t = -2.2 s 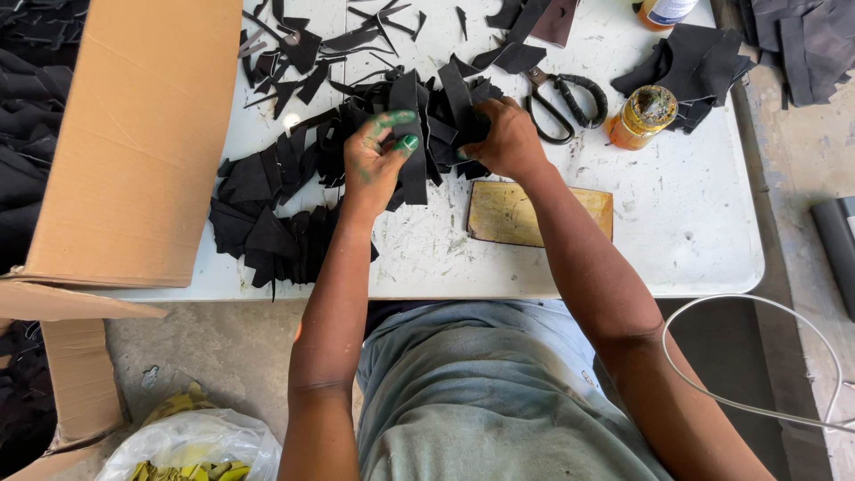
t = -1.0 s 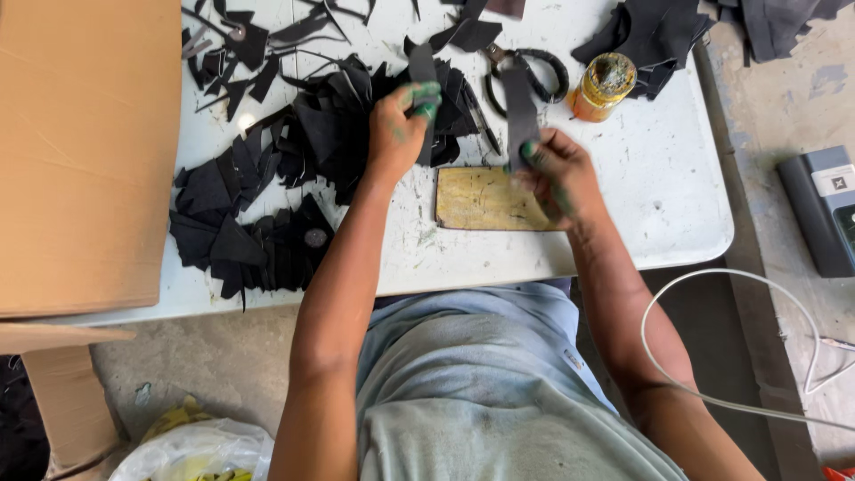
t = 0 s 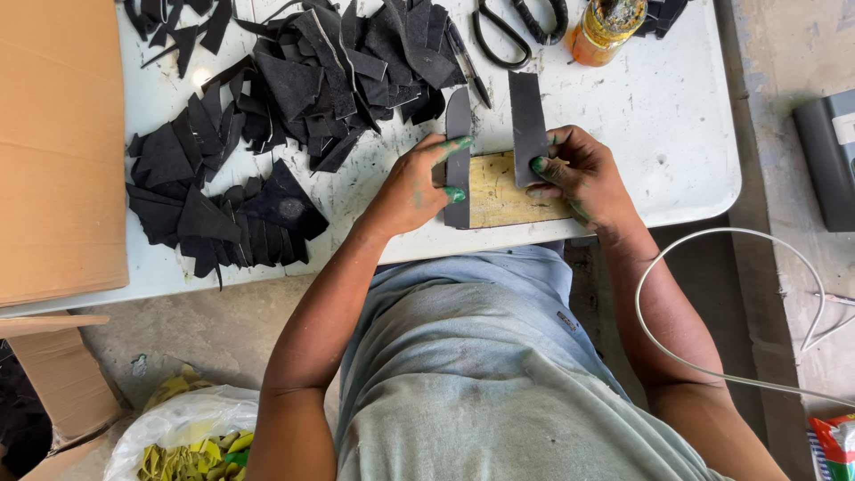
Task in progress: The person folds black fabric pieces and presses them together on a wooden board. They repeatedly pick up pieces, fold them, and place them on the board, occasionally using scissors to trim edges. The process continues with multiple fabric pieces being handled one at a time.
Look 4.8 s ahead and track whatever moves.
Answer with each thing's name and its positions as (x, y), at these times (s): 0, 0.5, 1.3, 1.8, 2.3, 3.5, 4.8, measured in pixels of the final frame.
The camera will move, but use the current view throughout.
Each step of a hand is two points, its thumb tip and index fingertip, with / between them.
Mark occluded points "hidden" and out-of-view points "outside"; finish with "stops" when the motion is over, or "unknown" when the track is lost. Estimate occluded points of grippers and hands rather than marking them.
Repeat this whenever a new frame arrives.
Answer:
black fabric strip with curved tip: (458, 162) (448, 166) (447, 167) (433, 174) (451, 167) (447, 177) (447, 157)
black rectangular fabric strip: (528, 130) (525, 126) (524, 131) (518, 130) (518, 129) (481, 185) (477, 153)
left hand: (454, 197)/(467, 142) (452, 203)/(454, 146) (452, 214)/(440, 161) (435, 194)/(432, 170) (446, 199)/(449, 152) (450, 213)/(446, 162) (463, 203)/(466, 177)
right hand: (540, 162)/(537, 147) (533, 164)/(533, 147) (531, 166)/(537, 138) (527, 167)/(534, 134) (524, 165)/(532, 132) (496, 211)/(503, 194) (490, 193)/(489, 174)

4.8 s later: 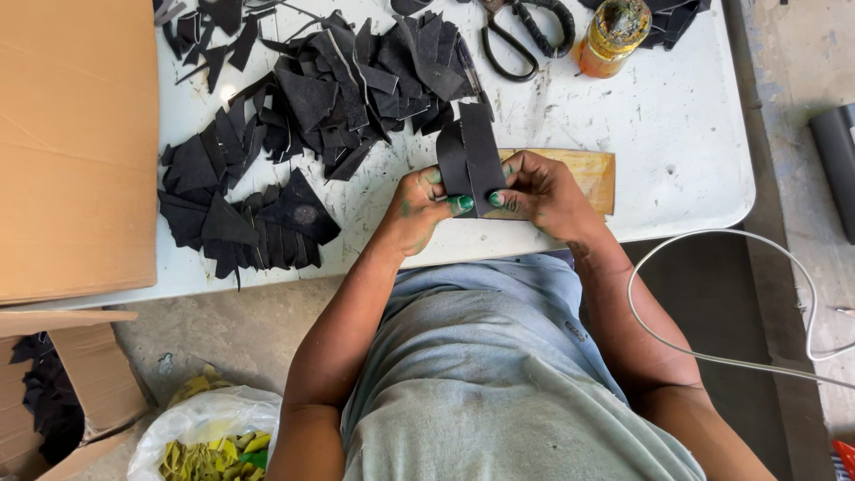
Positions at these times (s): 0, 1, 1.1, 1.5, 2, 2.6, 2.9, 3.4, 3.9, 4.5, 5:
black rectangular fabric strip: (482, 158) (487, 158) (490, 202) (502, 167) (505, 173) (490, 172) (490, 180) (491, 185) (486, 197) stops
left hand: (469, 207)/(472, 182) (465, 207)/(465, 174) (463, 207)/(466, 175) (464, 197)/(467, 183) (458, 209)/(459, 186) (459, 197)/(450, 163) (463, 205)/(458, 174) (456, 189)/(452, 168) (467, 192)/(458, 173) (454, 189)/(455, 167) (453, 182)/(453, 159)
right hand: (495, 197)/(494, 178) (482, 203)/(492, 187) (482, 209)/(490, 188) (494, 209)/(497, 198) (500, 213)/(498, 198) (482, 197)/(492, 196) (486, 200)/(485, 190) (490, 190)/(498, 188) (485, 188)/(495, 192) (491, 181)/(496, 170) (481, 178)/(484, 176)

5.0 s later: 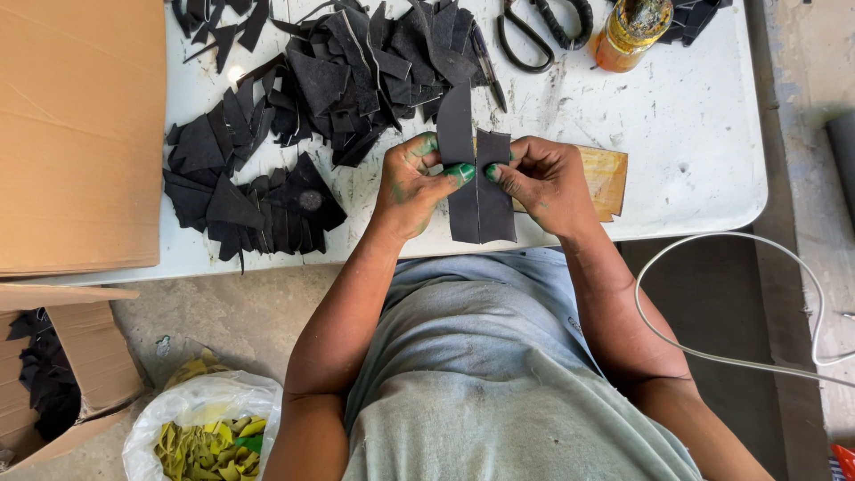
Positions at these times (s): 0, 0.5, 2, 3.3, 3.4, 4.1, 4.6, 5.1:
black fabric strip with curved tip: (458, 160) (458, 167) (454, 168) (473, 191) (471, 173) (475, 147) (469, 82) (483, 44)
black rectangular fabric strip: (496, 187) (494, 194) (482, 191) (498, 209) (498, 190) (491, 168) (481, 122) (485, 95)
black-handled scissors: (533, 20) (533, 20) (533, 20) (533, 20) (533, 20) (532, 10) (660, 69) (599, 159)
left hand: (465, 174)/(467, 151) (465, 184)/(466, 156) (459, 150)/(462, 136) (483, 167)/(483, 156) (480, 174)/(479, 154) (473, 163)/(476, 151) (462, 100)/(465, 90) (469, 64)/(473, 58)
right hand: (494, 171)/(498, 169) (491, 179)/(498, 173) (489, 154)/(489, 150) (500, 151)/(500, 151) (494, 141)/(494, 140) (536, 53)/(554, 41) (586, 154)/(610, 127) (576, 188)/(613, 174)

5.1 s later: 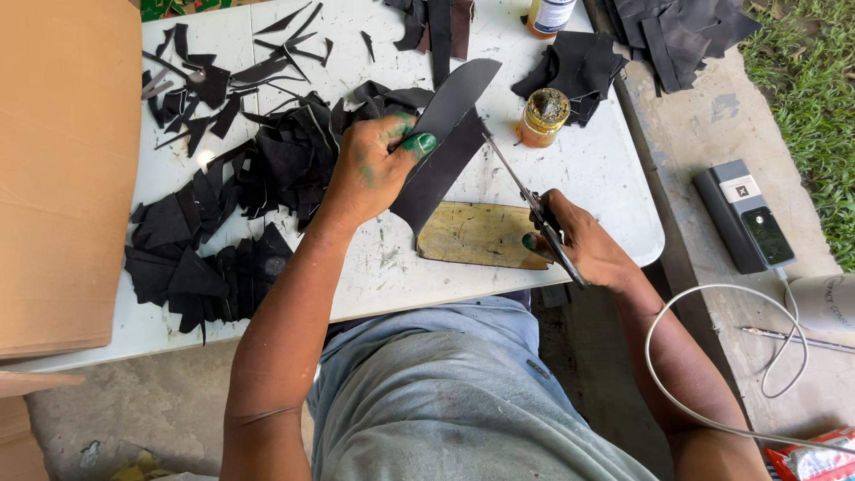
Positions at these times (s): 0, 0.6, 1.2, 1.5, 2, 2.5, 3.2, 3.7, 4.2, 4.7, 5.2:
black fabric strip with curved tip: (438, 131) (453, 158) (453, 174) (447, 197) (439, 228) (460, 241) stops
black rectangular fabric strip: (444, 168) (455, 197) (464, 204) (463, 216) (460, 234) (483, 240) (481, 241) (480, 232) (483, 240) (482, 241) (481, 249)
black-handled scissors: (538, 211) (547, 211) (556, 207) (544, 199) (535, 168) (523, 160) stops
left hand: (429, 146)/(431, 142) (441, 167)/(442, 152) (456, 173)/(458, 166) (455, 185)/(452, 183) (441, 227)/(430, 200) (451, 255)/(454, 213) (453, 259)/(444, 223) stops
right hand: (523, 239)/(550, 227) (530, 242)/(553, 226) (537, 229)/(552, 225) (532, 220)/(545, 219) (533, 200)/(559, 177) (503, 224)/(493, 217) (476, 226)/(471, 223) (474, 235)/(468, 231) (476, 202)/(472, 199) (473, 209)/(469, 204) (475, 233)/(469, 227)

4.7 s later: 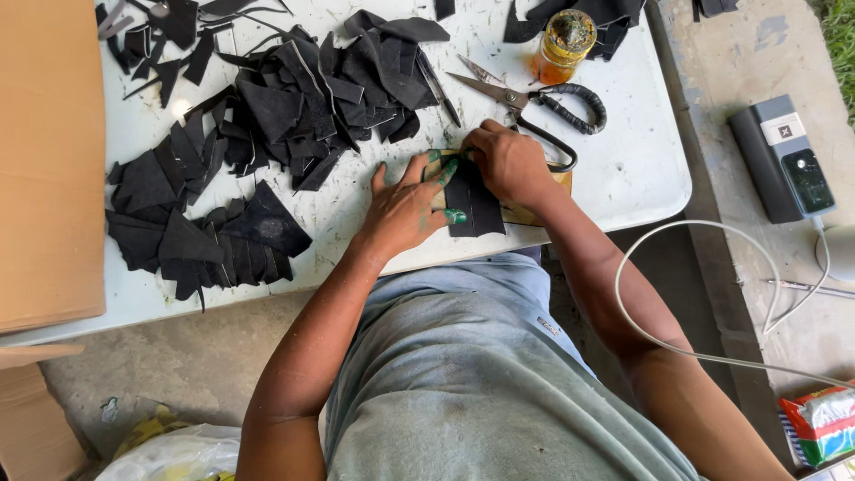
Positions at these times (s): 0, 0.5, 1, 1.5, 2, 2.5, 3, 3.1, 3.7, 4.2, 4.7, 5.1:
black fabric strip with curved tip: (460, 195) (457, 197) (463, 202) (466, 196) (452, 169) stops
black rectangular fabric strip: (484, 198) (482, 206) (489, 199) (490, 196) (474, 162) (470, 161) (468, 159) (467, 155) (467, 152) (471, 162) stops
left hand: (452, 218)/(446, 178) (451, 218)/(446, 173) (460, 196)/(439, 151) (463, 194)/(454, 166) (443, 187)/(439, 145) (439, 190)/(440, 158) (439, 190)/(439, 160) (438, 191)/(439, 163) (436, 190)/(441, 156) stops
right hand: (474, 162)/(470, 157) (476, 189)/(470, 183) (515, 155)/(514, 144) (516, 154)/(517, 141) (490, 159)/(482, 152) (472, 169)/(463, 163) (471, 178)/(463, 175) (474, 174)/(467, 171) (480, 183)/(473, 176) (480, 191)/(472, 184) (492, 212)/(477, 183) (484, 228)/(476, 190)

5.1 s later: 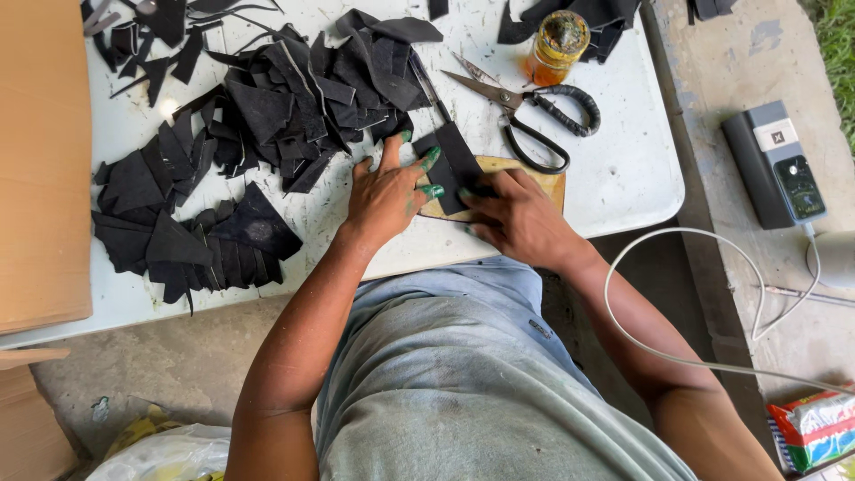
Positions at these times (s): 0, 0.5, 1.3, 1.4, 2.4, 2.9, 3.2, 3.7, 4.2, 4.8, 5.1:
black fabric strip with curved tip: (438, 174) (440, 170) (431, 181) (428, 164) (430, 205) (429, 199) (428, 200) (431, 200) (437, 216) outside outside
black rectangular fabric strip: (461, 162) (464, 160) (454, 171) (452, 155) (450, 195) (453, 194) (452, 195) (454, 193) (464, 217) outside outside
small wooden board: (494, 190) (494, 190) (494, 190) (494, 190) (494, 190) (494, 190) (494, 190) (494, 190) (494, 190) (490, 190) (468, 179)
left hand: (425, 194)/(432, 154) (424, 195)/(431, 156) (420, 180)/(403, 153) (421, 177)/(402, 148) (422, 200)/(429, 160) (426, 210)/(430, 163) (426, 212)/(431, 165) (424, 212)/(429, 164) (436, 211)/(435, 188) (451, 226)/(458, 195) (432, 222)/(434, 193)
right hand: (475, 230)/(465, 192) (476, 230)/(473, 198) (464, 232)/(468, 214) (463, 231)/(468, 217) (444, 224)/(435, 190) (453, 227)/(453, 190) (451, 230)/(449, 198) (445, 229)/(454, 215) (474, 210)/(493, 178) outside (649, 26)/outside

